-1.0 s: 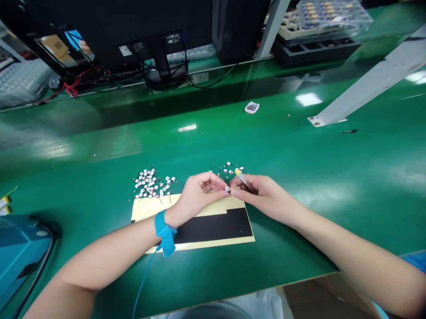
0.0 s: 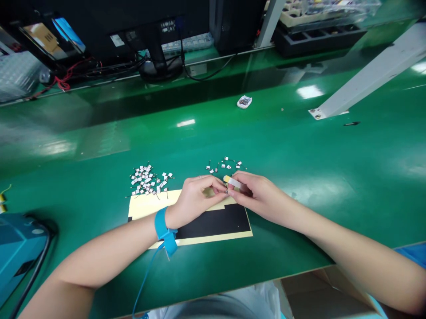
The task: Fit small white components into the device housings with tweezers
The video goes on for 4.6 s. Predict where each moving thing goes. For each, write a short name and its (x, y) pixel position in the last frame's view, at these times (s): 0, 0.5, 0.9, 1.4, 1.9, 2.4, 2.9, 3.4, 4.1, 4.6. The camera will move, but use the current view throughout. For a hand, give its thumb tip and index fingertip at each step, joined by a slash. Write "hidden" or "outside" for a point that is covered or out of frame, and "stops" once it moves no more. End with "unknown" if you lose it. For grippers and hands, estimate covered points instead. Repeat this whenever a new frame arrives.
yellow-capped metal tweezers: (238, 184) (237, 184) (238, 184) (237, 182) (248, 172) (246, 173) (232, 196) stops
small white wired component: (226, 191) (228, 194) (228, 194) (226, 192) (225, 186) (222, 183) (234, 176) stops
left hand: (228, 193)/(224, 195) (229, 196)/(225, 197) (228, 196)/(225, 197) (228, 196)/(224, 196) (226, 192)/(223, 191) (220, 183)/(220, 179) (171, 173)/(167, 171) (173, 181)/(172, 179) (186, 175)/(193, 171) (183, 172)/(188, 176)
right hand: (229, 191)/(242, 196) (229, 192)/(239, 198) (228, 192)/(239, 198) (229, 194)/(233, 195) (230, 189)/(244, 182) (231, 185)/(241, 183) (226, 202)/(228, 199) (226, 200)/(229, 200) (225, 201)/(231, 201) (227, 199)/(228, 199)

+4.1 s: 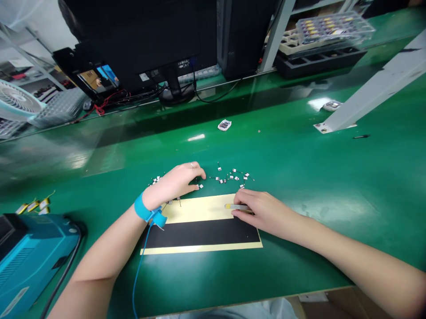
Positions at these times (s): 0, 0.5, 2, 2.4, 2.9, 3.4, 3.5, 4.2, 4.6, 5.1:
yellow-capped metal tweezers: (240, 207) (241, 206) (248, 188) (248, 188) (251, 189) (257, 188) (257, 189) (254, 187) (264, 175) (238, 225)
small white wired component: hidden (197, 179) (233, 199) (232, 201) (231, 201) (232, 197) (233, 197) (235, 198) (242, 186) (242, 186)
left hand: (198, 185)/(204, 181) (195, 182)/(199, 185) (230, 201)/(230, 194) (233, 204)/(234, 202) (233, 204)/(235, 204) (231, 201)/(225, 188) (232, 201)/(227, 189) (235, 205)/(232, 193) (205, 187)/(212, 176) (203, 186)/(203, 189)
right hand: (234, 210)/(240, 210) (236, 208)/(237, 208) (236, 201)/(237, 204) (238, 204)/(237, 207) (234, 202)/(238, 205) (236, 202)/(235, 200) (235, 201)/(236, 201) (235, 195)/(241, 201) (244, 183)/(249, 186) (244, 219)/(239, 218)

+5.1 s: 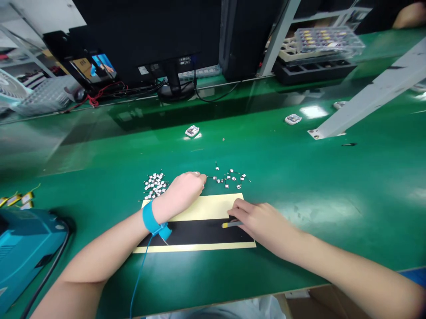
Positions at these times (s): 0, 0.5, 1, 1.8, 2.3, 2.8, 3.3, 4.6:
yellow-capped metal tweezers: (234, 224) (231, 228) (247, 191) (247, 189) (253, 186) (228, 217) (224, 214) (217, 231)
yellow sheet of black stickers: (196, 224) (196, 224) (196, 224) (196, 224) (196, 224) (196, 224) (182, 226) (183, 225)
small white wired component: hidden (209, 180) (225, 193) (235, 194) (232, 194) hidden hidden hidden
left hand: (200, 185)/(200, 188) (200, 185)/(206, 188) (226, 197)/(228, 187) (225, 201)/(234, 193) (226, 200)/(230, 196) (165, 203)/(165, 172) (178, 195)/(185, 172) (218, 193)/(214, 191)
right hand: (239, 218)/(234, 218) (242, 219)/(236, 222) (227, 196)/(228, 200) (227, 198)/(238, 200) (231, 194)/(239, 195) (227, 232)/(230, 220) (219, 224)/(223, 214) (227, 222)/(222, 228)

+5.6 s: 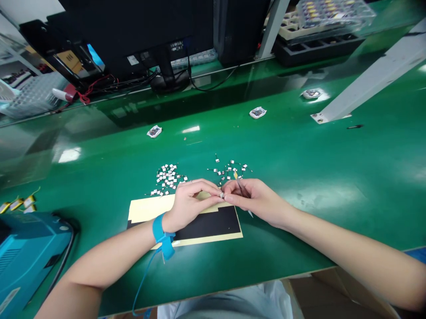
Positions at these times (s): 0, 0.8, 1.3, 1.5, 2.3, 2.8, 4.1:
yellow-capped metal tweezers: (242, 189) (246, 183) (249, 180) (230, 211) (221, 227) (233, 204) (244, 189)
small white wired component: (222, 195) (223, 194) (228, 178) (228, 178) (228, 178) hidden hidden
small white wired component: hidden hidden hidden hidden hidden (205, 179) (221, 203)
left hand: (222, 201)/(220, 197) (224, 201)/(222, 200) (189, 176)/(191, 173) (186, 179)/(184, 179) (198, 176)/(205, 175) (211, 186)/(205, 182) (230, 216)/(219, 204)
right hand: (223, 197)/(225, 201) (223, 193)/(232, 192) (235, 190)/(239, 191) (226, 213)/(224, 208) (237, 215)/(223, 217) (224, 207)/(226, 208) (221, 203)/(227, 200)

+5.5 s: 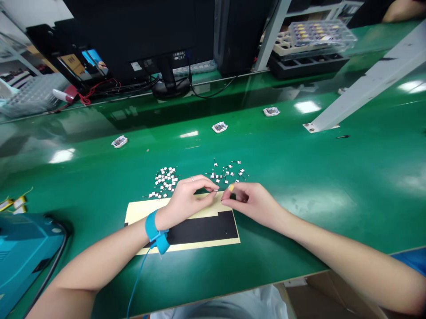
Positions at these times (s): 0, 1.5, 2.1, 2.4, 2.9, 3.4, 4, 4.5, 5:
yellow-capped metal tweezers: (237, 193) (246, 180) (229, 216) (227, 216) (221, 229) (235, 198) (240, 188) (239, 189) (239, 185)
small white wired component: (217, 191) (225, 184) hidden hidden hidden hidden hidden hidden hidden
small white wired component: hidden hidden hidden hidden (207, 182) (210, 184) (222, 196) stops
left hand: (215, 192)/(218, 192) (209, 187)/(215, 179) (172, 169)/(173, 171) (177, 166)/(178, 169) (208, 182)/(208, 182) (208, 188)/(209, 181) (216, 202)/(225, 195) (216, 204)/(225, 195) (221, 203)/(225, 187)
right hand: (222, 202)/(225, 204) (225, 189)/(231, 189) (231, 207)/(215, 207) (229, 211)/(219, 209) (228, 218)/(224, 220) (224, 208)/(225, 210) (221, 200)/(221, 202) (221, 201)/(224, 201) (222, 197)/(226, 192)

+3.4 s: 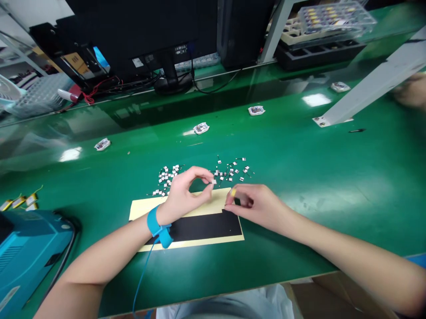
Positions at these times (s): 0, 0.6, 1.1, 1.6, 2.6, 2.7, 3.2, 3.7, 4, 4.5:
yellow-capped metal tweezers: (240, 196) (245, 186) (244, 187) (245, 183) (230, 214) (228, 216) (225, 218) (239, 186) (239, 187) (235, 186)
small white wired component: (214, 182) (226, 195) (226, 196) (226, 195) hidden hidden hidden hidden hidden hidden
small white wired component: hidden hidden hidden hidden (190, 166) (200, 172) (221, 190) stops
left hand: (212, 186)/(212, 180) (220, 200)/(230, 193) (221, 202)/(230, 194) (225, 201)/(230, 185) (187, 167)/(192, 168) (196, 174)/(201, 177) (220, 194)/(227, 188) stops
right hand: (229, 207)/(229, 208) (225, 198)/(225, 200) (225, 199)/(229, 200) (227, 195)/(230, 190) (226, 218)/(223, 210) (227, 218)/(223, 210) (233, 213)/(229, 214) (221, 194)/(224, 199) (222, 191)/(225, 200) (222, 191)/(228, 200)

